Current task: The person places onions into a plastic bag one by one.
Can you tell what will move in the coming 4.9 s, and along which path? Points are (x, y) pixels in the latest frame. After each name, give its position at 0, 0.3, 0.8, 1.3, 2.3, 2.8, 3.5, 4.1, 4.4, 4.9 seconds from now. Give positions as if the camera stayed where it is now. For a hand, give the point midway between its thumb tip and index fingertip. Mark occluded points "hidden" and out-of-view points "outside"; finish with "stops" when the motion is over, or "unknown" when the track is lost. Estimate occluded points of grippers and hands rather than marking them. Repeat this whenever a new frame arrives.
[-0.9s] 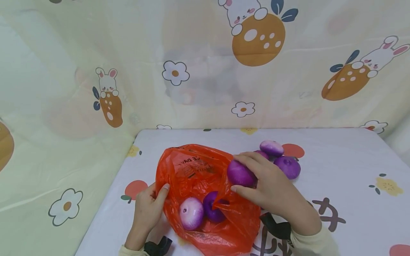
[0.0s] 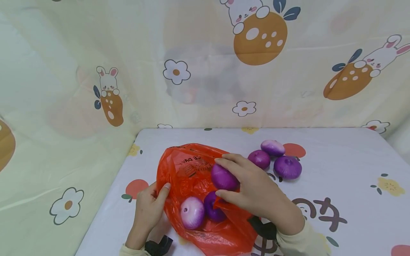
magenta onion: (225, 176) (220, 177) (214, 180) (210, 181) (206, 183) stops
right hand: (223, 175) (217, 177) (212, 179) (209, 180) (205, 181) (204, 183) (204, 183) (206, 182) (223, 172) (263, 175)

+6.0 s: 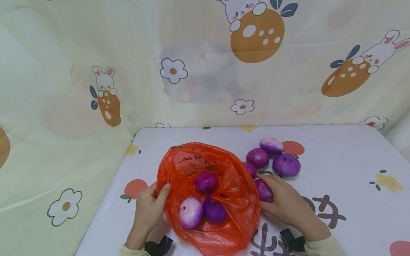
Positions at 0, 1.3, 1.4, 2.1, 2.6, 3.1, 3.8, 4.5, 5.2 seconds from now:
striped purple onion: (264, 190) (267, 174) (266, 173) (256, 167) (243, 169) (234, 171) (221, 173) (211, 177) (204, 183)
right hand: (261, 187) (263, 170) (262, 169) (252, 166) (240, 165) (231, 168) (220, 170) (209, 173) (203, 180)

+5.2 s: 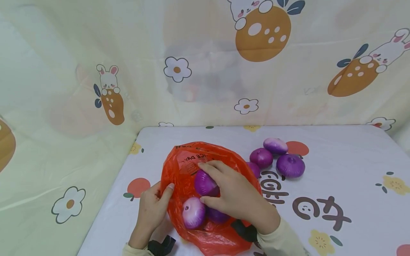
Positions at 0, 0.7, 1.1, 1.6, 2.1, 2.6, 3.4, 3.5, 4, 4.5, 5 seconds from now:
striped purple onion: (207, 183) (202, 189) (201, 191) (196, 188) (200, 188) stops
violet onion: (290, 166) (290, 166) (290, 166) (290, 166) (290, 166) (290, 166) (286, 162) (287, 162) (288, 162) (289, 162) (290, 155)
right hand: (206, 180) (202, 186) (201, 189) (201, 188) (210, 174) (252, 153) (282, 152) (284, 153) (288, 159) (289, 161) (288, 154)

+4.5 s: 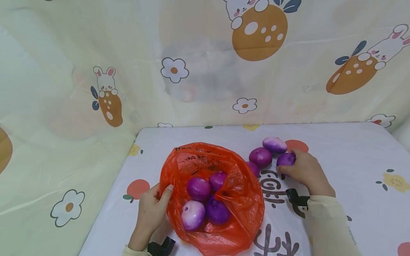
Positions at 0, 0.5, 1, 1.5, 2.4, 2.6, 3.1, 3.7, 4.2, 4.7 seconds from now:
violet onion: (287, 161) (288, 155) (287, 150) (283, 149) (268, 151) (264, 152) (253, 156) (242, 161) (235, 165) (226, 171)
right hand: (288, 160) (287, 153) (289, 148) (284, 145) (267, 147) (264, 148) (254, 151) (241, 158) (234, 162) (226, 167)

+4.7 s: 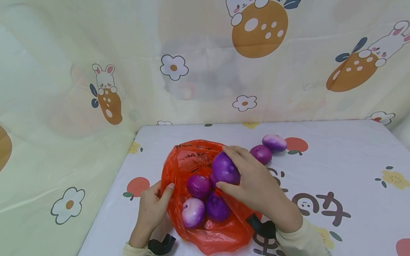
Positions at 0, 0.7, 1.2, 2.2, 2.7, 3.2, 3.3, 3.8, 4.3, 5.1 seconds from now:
violet onion: (226, 169) (217, 176) (212, 182) (208, 188) (215, 184) stops
right hand: (226, 165) (216, 173) (210, 179) (207, 187) (218, 172) (243, 153) (248, 150) (256, 150) (252, 159) (247, 167)

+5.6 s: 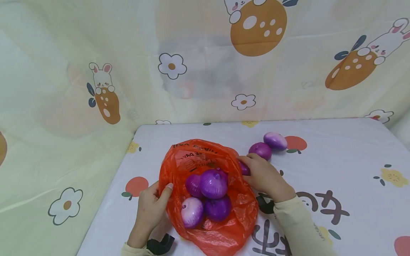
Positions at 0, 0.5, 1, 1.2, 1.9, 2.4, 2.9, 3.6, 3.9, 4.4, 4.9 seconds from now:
magenta onion: (245, 166) (247, 162) (251, 156) (251, 154) (248, 150) (242, 151) (236, 153) (223, 161) (217, 166) (208, 174) (200, 182)
right hand: (243, 167) (248, 162) (253, 155) (253, 153) (250, 151) (243, 152) (236, 155) (224, 162) (217, 167) (209, 176) (201, 184)

